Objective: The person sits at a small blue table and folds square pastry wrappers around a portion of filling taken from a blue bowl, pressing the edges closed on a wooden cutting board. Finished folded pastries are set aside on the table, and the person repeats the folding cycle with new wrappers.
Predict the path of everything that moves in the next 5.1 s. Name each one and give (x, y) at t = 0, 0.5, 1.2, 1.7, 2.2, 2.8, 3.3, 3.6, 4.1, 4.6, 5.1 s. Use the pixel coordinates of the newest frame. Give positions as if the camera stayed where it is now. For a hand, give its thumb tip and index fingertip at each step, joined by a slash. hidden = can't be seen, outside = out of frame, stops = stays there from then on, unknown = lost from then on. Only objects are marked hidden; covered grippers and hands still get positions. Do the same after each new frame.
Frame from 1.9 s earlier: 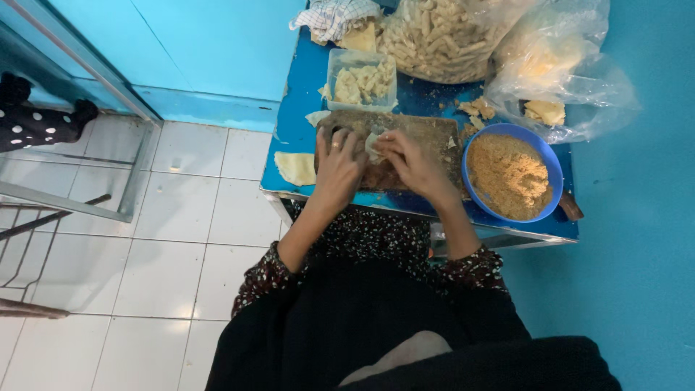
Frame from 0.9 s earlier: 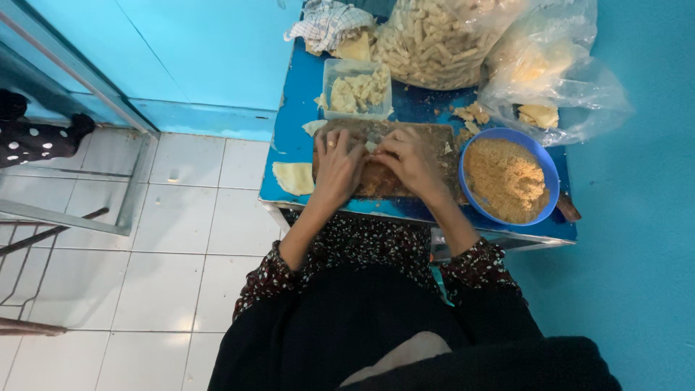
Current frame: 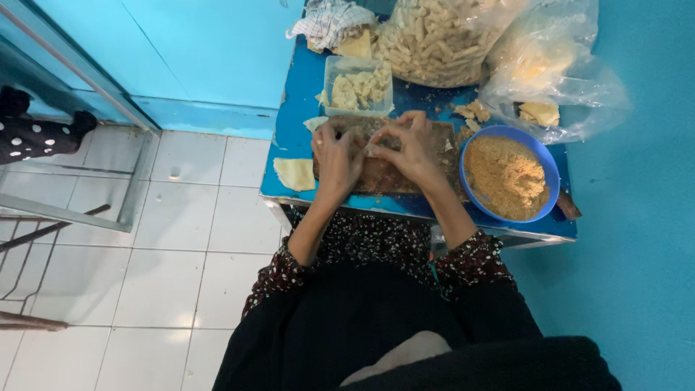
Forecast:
stack of pastry wrappers: (294, 173) (294, 173) (298, 178) (303, 184) (358, 162) (386, 160) (392, 170) (384, 171) (347, 165) (352, 167) (340, 166)
pale pastry wrapper: hidden hidden hidden hidden hidden hidden hidden hidden (436, 148) (384, 159) (382, 160)
left hand: (363, 154)/(360, 143) (359, 139)/(357, 129) (300, 170)/(288, 150) (303, 169)/(298, 164) (340, 151)/(334, 140) (375, 165)/(378, 165) (376, 172)/(383, 166) (386, 181)/(382, 174) (330, 164)/(338, 163) (344, 172)/(348, 166) (330, 171)/(336, 166)
right hand: (375, 154)/(381, 146) (375, 137)/(383, 131) (377, 144)/(380, 139) (508, 7)/outside (363, 159)/(369, 122) (400, 161)/(405, 141) (401, 169)/(398, 163) (392, 180)/(393, 173) (439, 146)/(439, 141) (383, 171)/(388, 149) (411, 148)/(412, 142)

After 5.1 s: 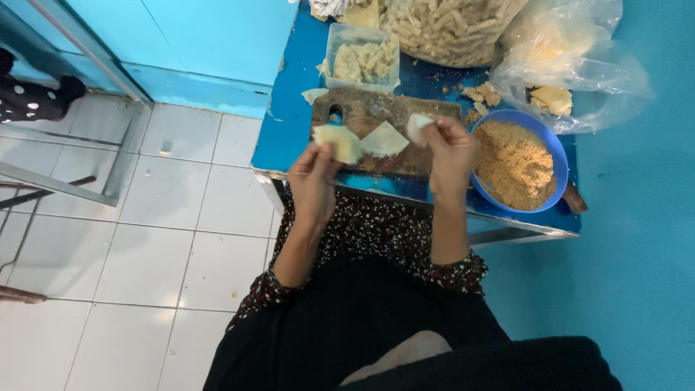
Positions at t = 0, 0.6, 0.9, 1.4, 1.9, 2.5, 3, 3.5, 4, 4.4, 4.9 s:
stack of pastry wrappers: (338, 143) (341, 145) (354, 146) (331, 143) (312, 146) stops
pale pastry wrapper: (419, 128) (382, 141) (382, 139) (382, 139) hidden hidden hidden hidden hidden hidden hidden
pale pastry wrapper: hidden hidden hidden (412, 132) (382, 145) stops
left hand: (327, 148)/(333, 144) (332, 150)/(335, 143) (341, 154)/(353, 149) (325, 144)/(318, 139) (303, 142)/(299, 125) (391, 165)/(384, 161) (393, 166)/(383, 159) (391, 168)/(384, 160) (390, 168)/(382, 160) (388, 169)/(379, 160) (353, 162)/(345, 157)
right hand: (414, 129)/(416, 122) (394, 150)/(396, 138) (373, 154)/(374, 145) (422, 131)/(420, 129) (386, 169)/(384, 160) (367, 100)/(366, 76) (359, 93)/(360, 81) (410, 124)/(387, 116) (420, 132)/(384, 118) (471, 141)/(446, 124) (495, 189)/(484, 143)

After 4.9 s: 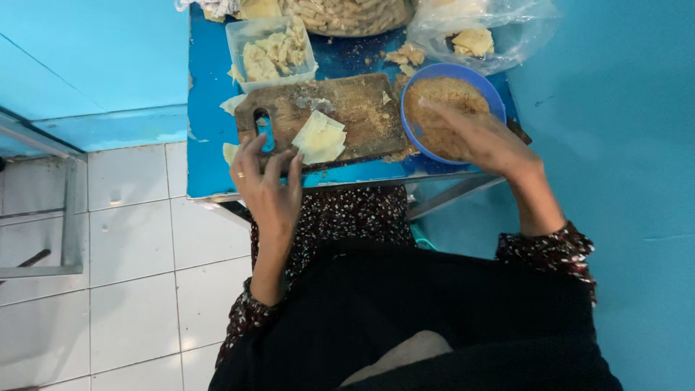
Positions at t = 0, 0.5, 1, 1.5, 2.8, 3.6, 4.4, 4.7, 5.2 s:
left hand: (299, 160)/(290, 157) (310, 163)/(294, 157) (313, 158)/(302, 156) (314, 158)/(304, 160) (323, 150)/(317, 135) (322, 144)/(317, 144) (320, 157)/(322, 142) (326, 160)/(326, 145) (326, 162)/(325, 143)
right hand: (446, 145)/(423, 103) (431, 149)/(410, 117) (438, 129)/(440, 94) (330, 146)/(321, 121) (342, 136)/(344, 105) (342, 152)/(337, 135) (336, 138)/(337, 134) (338, 133)/(337, 127) (319, 133)/(317, 122)

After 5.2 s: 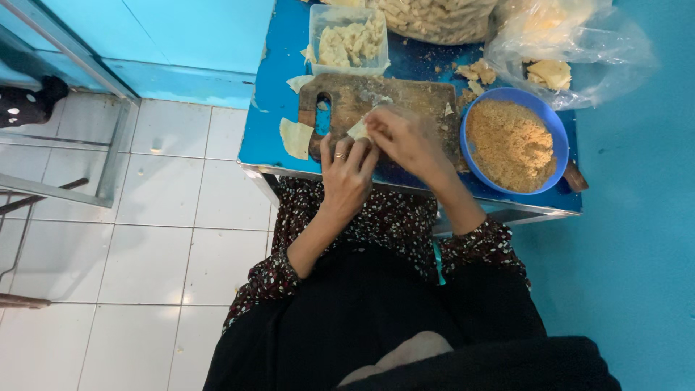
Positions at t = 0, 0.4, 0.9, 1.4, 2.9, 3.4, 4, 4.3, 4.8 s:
pale pastry wrapper: (363, 129) (377, 128) (375, 128) (376, 127) (375, 125) (373, 122) (367, 113) (367, 112) hidden
left hand: (369, 160)/(374, 142) (372, 159)/(374, 143) (369, 157)/(373, 146) (369, 161)/(374, 147) (369, 142)/(367, 128) (366, 139)/(365, 130) (368, 133)/(360, 103) (368, 137)/(357, 110) (368, 138)/(353, 110)
right hand: (370, 130)/(370, 119) (513, 113)/(526, 100) (390, 150)/(389, 137) (390, 152)/(392, 133) (379, 142)/(382, 134) (377, 136)/(382, 130) (375, 112)/(376, 105) (370, 90)/(380, 82) (395, 85)/(395, 79)

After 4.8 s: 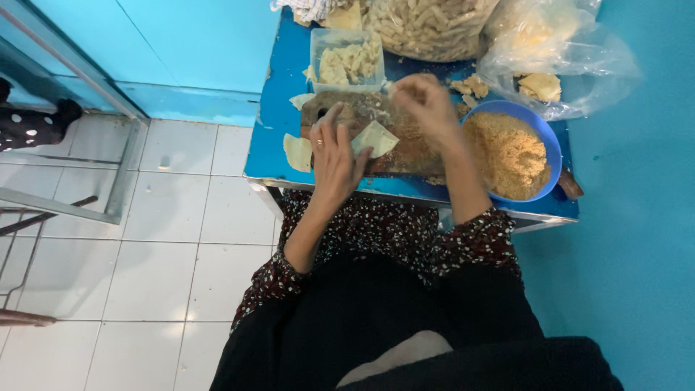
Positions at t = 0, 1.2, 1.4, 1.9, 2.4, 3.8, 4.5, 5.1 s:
pale pastry wrapper: hidden (360, 144) (360, 143) (363, 152) (366, 157) (333, 156) hidden hidden
wooden-handled knife: (570, 186) (570, 186) (570, 186) (570, 186) (570, 186) (592, 232) (403, 215) (400, 214)
left hand: (368, 150)/(352, 124) (344, 145)/(346, 140) (351, 145)/(352, 137) (352, 152)/(356, 143) (360, 162)/(361, 153) (331, 163)/(329, 153) (338, 164)/(335, 160) (338, 163)/(335, 159)
right hand: (392, 99)/(392, 94) (384, 164)/(377, 120) (372, 156)/(365, 136) (397, 148)/(394, 124) (410, 142)/(412, 130) (579, 243)/(595, 224) (404, 226)/(403, 198) (402, 229)/(402, 202)

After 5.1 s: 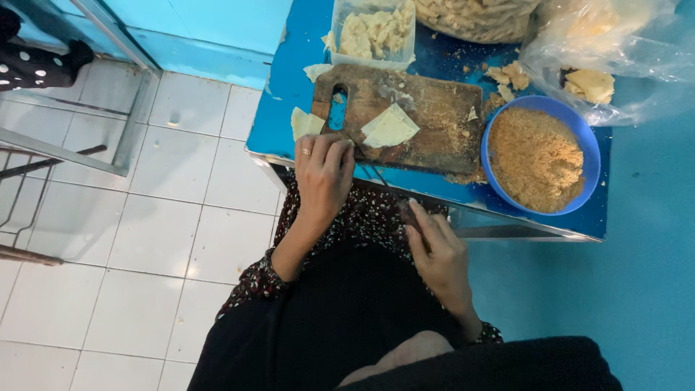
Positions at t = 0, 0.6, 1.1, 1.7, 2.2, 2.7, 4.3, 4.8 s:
pale pastry wrapper: hidden (350, 144) (346, 154) (322, 157) (345, 155) (373, 168) hidden hidden
wooden-handled knife: (408, 213) (414, 220) (432, 217) (616, 243) (611, 244) (605, 197) hidden (601, 207)
left hand: (349, 148)/(345, 144) (348, 148)/(345, 145) (348, 147)/(347, 128) (313, 146)/(310, 132) (331, 149)/(324, 143) (364, 169)/(361, 152) (338, 142)/(332, 133) (371, 148)/(362, 147)
right hand: (408, 228)/(413, 200) (413, 237)/(416, 204) (430, 228)/(439, 199) (585, 238)/(650, 235) (588, 246)/(634, 230) (602, 198)/(642, 176) unknown

